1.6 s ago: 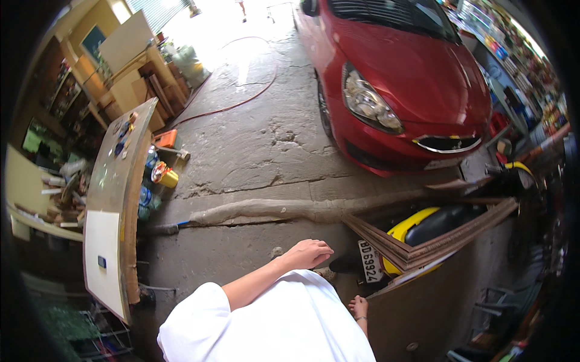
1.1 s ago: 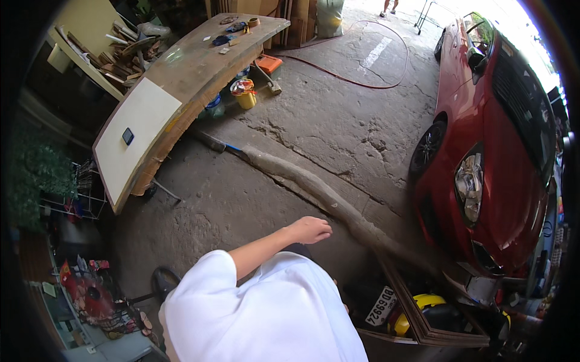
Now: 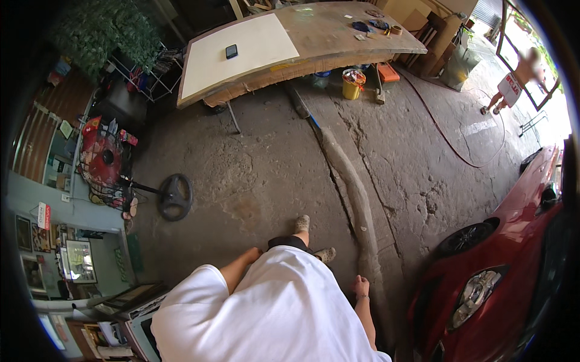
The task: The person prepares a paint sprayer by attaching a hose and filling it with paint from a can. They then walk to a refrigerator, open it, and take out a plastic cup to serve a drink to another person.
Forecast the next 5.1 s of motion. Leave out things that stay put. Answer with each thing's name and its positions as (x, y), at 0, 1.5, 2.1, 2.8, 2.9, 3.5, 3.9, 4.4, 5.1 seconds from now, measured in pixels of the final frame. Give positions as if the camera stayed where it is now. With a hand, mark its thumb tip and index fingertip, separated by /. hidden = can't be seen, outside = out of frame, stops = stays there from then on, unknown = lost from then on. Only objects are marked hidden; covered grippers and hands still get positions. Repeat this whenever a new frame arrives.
white wooden picture frame: hidden hidden hidden hidden hidden (227, 89) (233, 88) (244, 87) (274, 76)
left hand: (265, 255)/(263, 255) (248, 218)/(247, 223) (250, 195)/(250, 199) (237, 174)/(237, 177) (226, 157)/(225, 160) (204, 101)/(195, 96) (208, 102)/(196, 91) (211, 110)/(198, 102) (277, 93)/(260, 82)
right hand: (358, 275)/(355, 278) (319, 220)/(323, 224) (318, 216)/(323, 221) (320, 162)/(322, 167) (318, 165)/(321, 170) (284, 181)/(286, 187) (279, 175)/(282, 181) (263, 159)/(267, 164) (283, 141)/(287, 146)

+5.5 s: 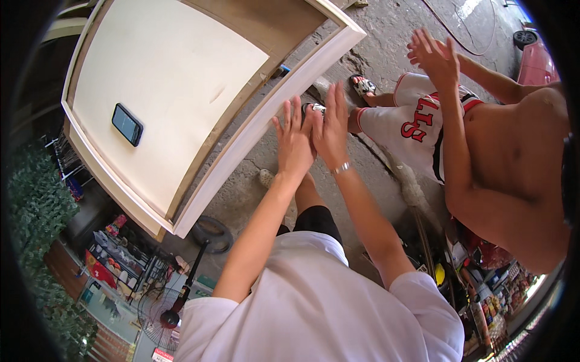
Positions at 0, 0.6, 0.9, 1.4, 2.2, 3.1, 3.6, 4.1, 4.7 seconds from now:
left hand: (313, 134)/(302, 109) (250, 217)/(247, 210) (235, 211)/(235, 205) (224, 219)/(222, 217) (282, 187)/(274, 188) (379, 194)/(371, 192) (429, 196)/(423, 194) (423, 192)/(414, 191) (416, 200)/(407, 202)
right hand: (315, 111)/(333, 87) (286, 86)/(319, 63) (343, 62)/(354, 54) (314, 262)/(317, 266) (349, 254)/(348, 254) (345, 264)/(338, 264) (388, 256)/(383, 256) (405, 241)/(401, 243) (443, 225)/(439, 225)

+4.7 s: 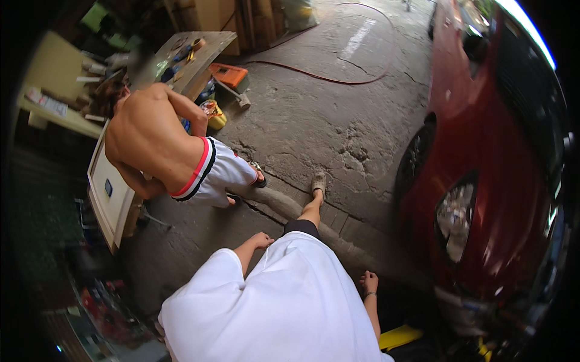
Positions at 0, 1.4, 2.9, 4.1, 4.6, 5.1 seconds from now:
left hand: (275, 239)/(269, 244) (282, 105)/(283, 113) (190, 92)/(189, 94) (223, 135)/(224, 137) (221, 151)/(223, 154) (223, 154)/(223, 155)
right hand: (366, 270)/(364, 274) (344, 48)/(346, 53) (275, 56)/(279, 57) (153, 140)/(152, 134) (151, 136)/(153, 131) (192, 113)/(192, 114)

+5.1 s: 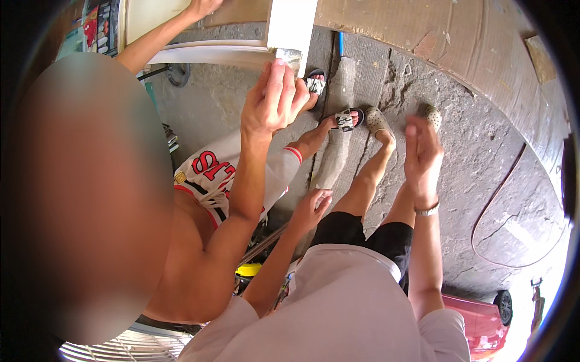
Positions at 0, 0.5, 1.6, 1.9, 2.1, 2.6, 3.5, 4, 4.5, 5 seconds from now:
small piece of sandpaper: (288, 57) (288, 57) (323, 118) (308, 122) (317, 120) (335, 113) (305, 71) (300, 41) (289, 12) (292, 12)
left hand: (328, 199)/(329, 193) (293, 122)/(280, 109) (303, 122)/(300, 113) (300, 131)/(298, 120) (299, 133)/(296, 120) (316, 119)/(316, 123) (294, 123)/(299, 114) (253, 72)/(244, 61) (259, 74)/(245, 55) (243, 81)/(239, 61)
right hand: (410, 127)/(410, 118) (356, 128)/(359, 116) (317, 124)/(308, 112) (323, 124)/(311, 120) (337, 114)/(325, 113) (355, 105)/(346, 97) (301, 94)/(312, 69) (288, 65)/(293, 42) (277, 27)/(290, 11) (277, 26)/(290, 11)

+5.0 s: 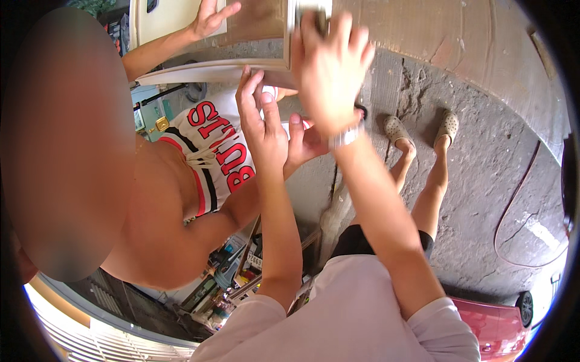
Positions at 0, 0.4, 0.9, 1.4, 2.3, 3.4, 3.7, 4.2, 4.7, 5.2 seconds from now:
small piece of sandpaper: (313, 20) (314, 53) (381, 78) (377, 104) hidden hidden hidden hidden hidden hidden
left hand: (268, 91)/(262, 72) (265, 107)/(263, 86) (323, 95)/(312, 58) (304, 151)/(305, 133) (318, 211)/(319, 209) (369, 188)/(362, 185) (352, 192)/(347, 191) (349, 191)/(346, 189) (367, 233)/(361, 233) (412, 218)/(403, 218)
right hand: (298, 35)/(309, 20) (301, 64)/(312, 45) (361, 105)/(380, 74) (361, 138)/(373, 103) (441, 222)/(442, 219) (429, 275)/(426, 272) (430, 277)/(428, 272) (425, 275)/(422, 272) (453, 284)/(451, 279) (459, 285)/(455, 281)

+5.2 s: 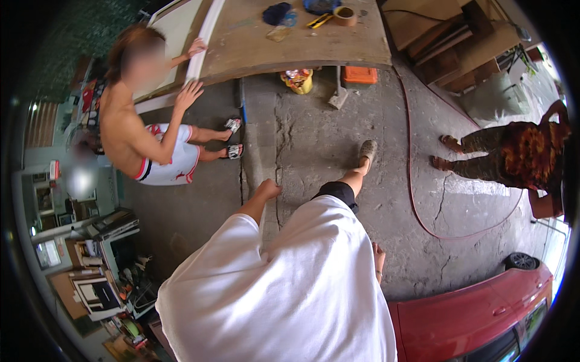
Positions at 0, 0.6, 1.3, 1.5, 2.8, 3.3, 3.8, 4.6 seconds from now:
metal paint spray gun: (519, 32) (519, 32) (519, 32) (519, 32) hidden hidden outside hidden
red air hose: (410, 154) (410, 154) (410, 154) (410, 154) outside outside outside hidden
left hand: (281, 187)/(277, 192) (384, 127)/(378, 129) (399, 64)/(397, 67) (395, 47)/(393, 51) outside outside outside unknown
right hand: (375, 243)/(371, 245) (428, 213)/(423, 215) (493, 71)/(494, 75) (503, 34)/(503, 40) unknown

